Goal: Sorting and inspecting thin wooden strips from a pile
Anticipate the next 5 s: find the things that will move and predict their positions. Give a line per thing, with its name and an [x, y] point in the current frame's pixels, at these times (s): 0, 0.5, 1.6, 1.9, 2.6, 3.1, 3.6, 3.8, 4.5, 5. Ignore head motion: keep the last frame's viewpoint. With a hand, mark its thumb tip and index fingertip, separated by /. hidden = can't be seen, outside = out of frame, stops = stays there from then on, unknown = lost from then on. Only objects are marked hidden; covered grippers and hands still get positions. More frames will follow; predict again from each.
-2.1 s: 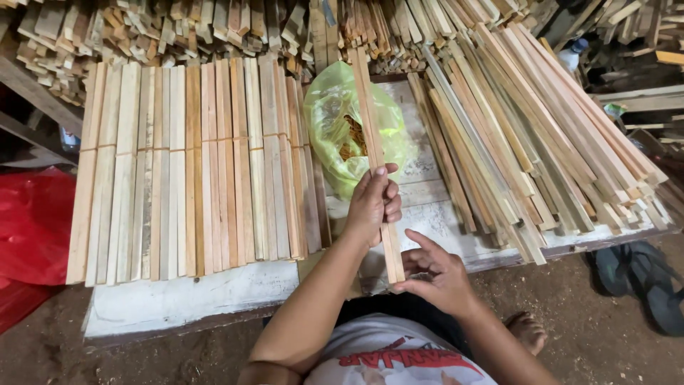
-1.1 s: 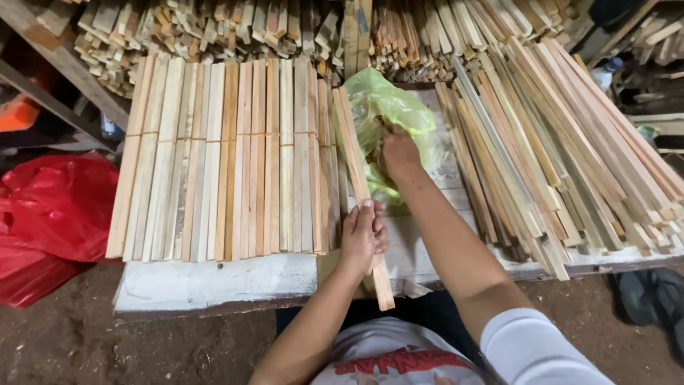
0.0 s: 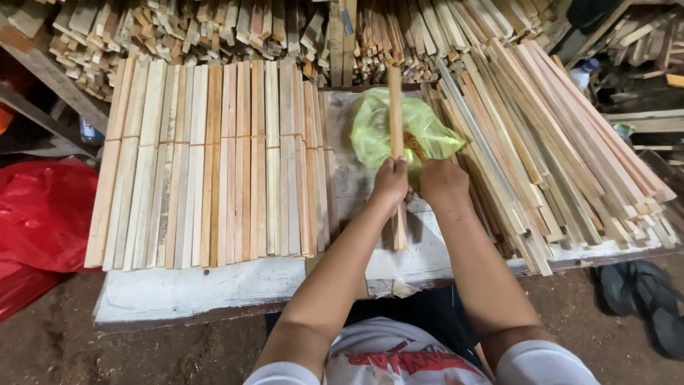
bundle of thin wooden strips: [398, 158] [381, 173] [379, 224] [381, 235] [347, 210] [365, 217] [365, 224] [356, 220] [355, 227] [357, 230]
orange rubber band: hidden hidden hidden hidden [343, 167] [363, 137] [359, 156] [358, 164] [352, 194] [354, 200]
left hand: [402, 159]/[406, 171] [383, 178]/[392, 184] [380, 236]/[393, 240] [383, 252]/[397, 256] [353, 218]/[370, 224] [370, 230]/[383, 237] [370, 225]/[384, 232] [359, 217]/[371, 225] [360, 224]/[373, 234] [363, 229]/[370, 243]
right hand: [432, 170]/[431, 178] [434, 160]/[434, 156] [429, 141]/[427, 125] [394, 123]/[393, 108] [416, 141]/[411, 160] [365, 97]/[369, 93] [358, 111]/[349, 125] [346, 163]/[340, 178] [361, 158]/[344, 168] [358, 196]/[348, 201]

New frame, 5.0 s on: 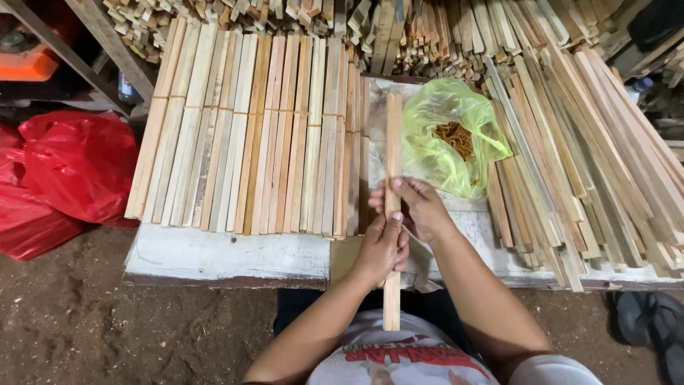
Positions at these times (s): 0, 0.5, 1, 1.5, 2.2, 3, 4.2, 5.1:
bundle of thin wooden strips: [392, 211] [393, 211] [397, 206] [384, 184] [366, 154] [369, 146] stops
bundle of thin wooden strips: hidden hidden hidden hidden hidden hidden [475, 183] [483, 199]
orange rubber band: [394, 180] [395, 186] [397, 192] [385, 162] [366, 130] stops
left hand: [397, 212]/[402, 226] [399, 215]/[404, 230] [401, 207]/[407, 222] [384, 207]/[395, 220] [365, 227]/[378, 234] [408, 235]/[412, 238] [470, 234]/[462, 223] [482, 257]/[479, 249]
right hand: [396, 178]/[384, 182] [394, 191]/[387, 197] [408, 187]/[401, 193] [388, 167]/[391, 162] [369, 136]/[373, 131] [470, 214]/[484, 207] [495, 228]/[502, 225] [485, 269]/[469, 269]

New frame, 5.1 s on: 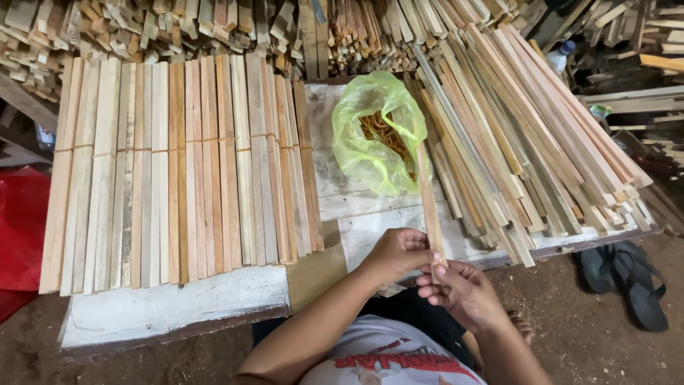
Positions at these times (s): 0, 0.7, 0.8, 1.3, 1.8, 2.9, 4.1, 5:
bundle of thin wooden strips: [427, 198] [437, 204] [435, 208] [401, 249] [378, 243] [360, 201] [369, 186] [347, 181]
green plastic bag of rubber bands: [378, 132] [378, 132] [378, 132] [378, 132] [388, 116] [395, 112] [386, 124] [386, 124]
left hand: [434, 258]/[432, 249] [442, 238]/[445, 238] [439, 236]/[441, 237] [408, 252]/[414, 252] [370, 263]/[381, 260] [369, 215]/[371, 208] [373, 204]/[378, 196] [349, 167]/[355, 157]
right hand: [441, 268]/[426, 270] [435, 302]/[423, 292] [423, 312]/[415, 308] [424, 241]/[426, 221] [392, 166]/[397, 155] [406, 130]/[405, 127] [431, 203]/[419, 194] [370, 322]/[373, 282]

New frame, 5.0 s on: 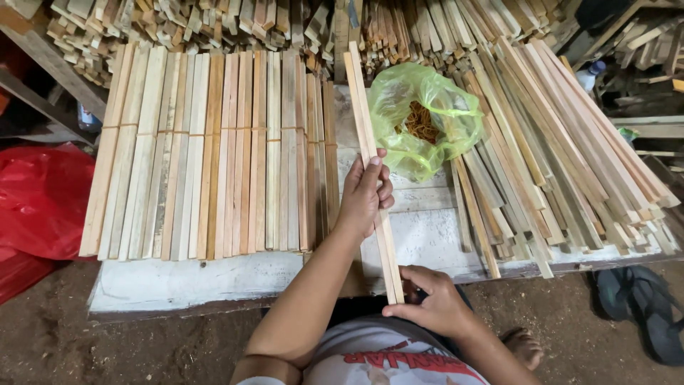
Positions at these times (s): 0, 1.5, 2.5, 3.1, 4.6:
bundle of thin wooden strips: [374, 174] [406, 244] [395, 215] [392, 212] [398, 175]
orange rubber band: hidden hidden [417, 132] [404, 149] hidden
left hand: [378, 161]/[383, 152] [400, 246]/[405, 264] [396, 217]/[403, 225] [395, 207]/[405, 218] [387, 232]/[399, 240]
right hand: [386, 314]/[391, 275] [460, 143]/[448, 138] [415, 99]/[420, 89] [411, 125]/[384, 134] [401, 156]/[387, 167]

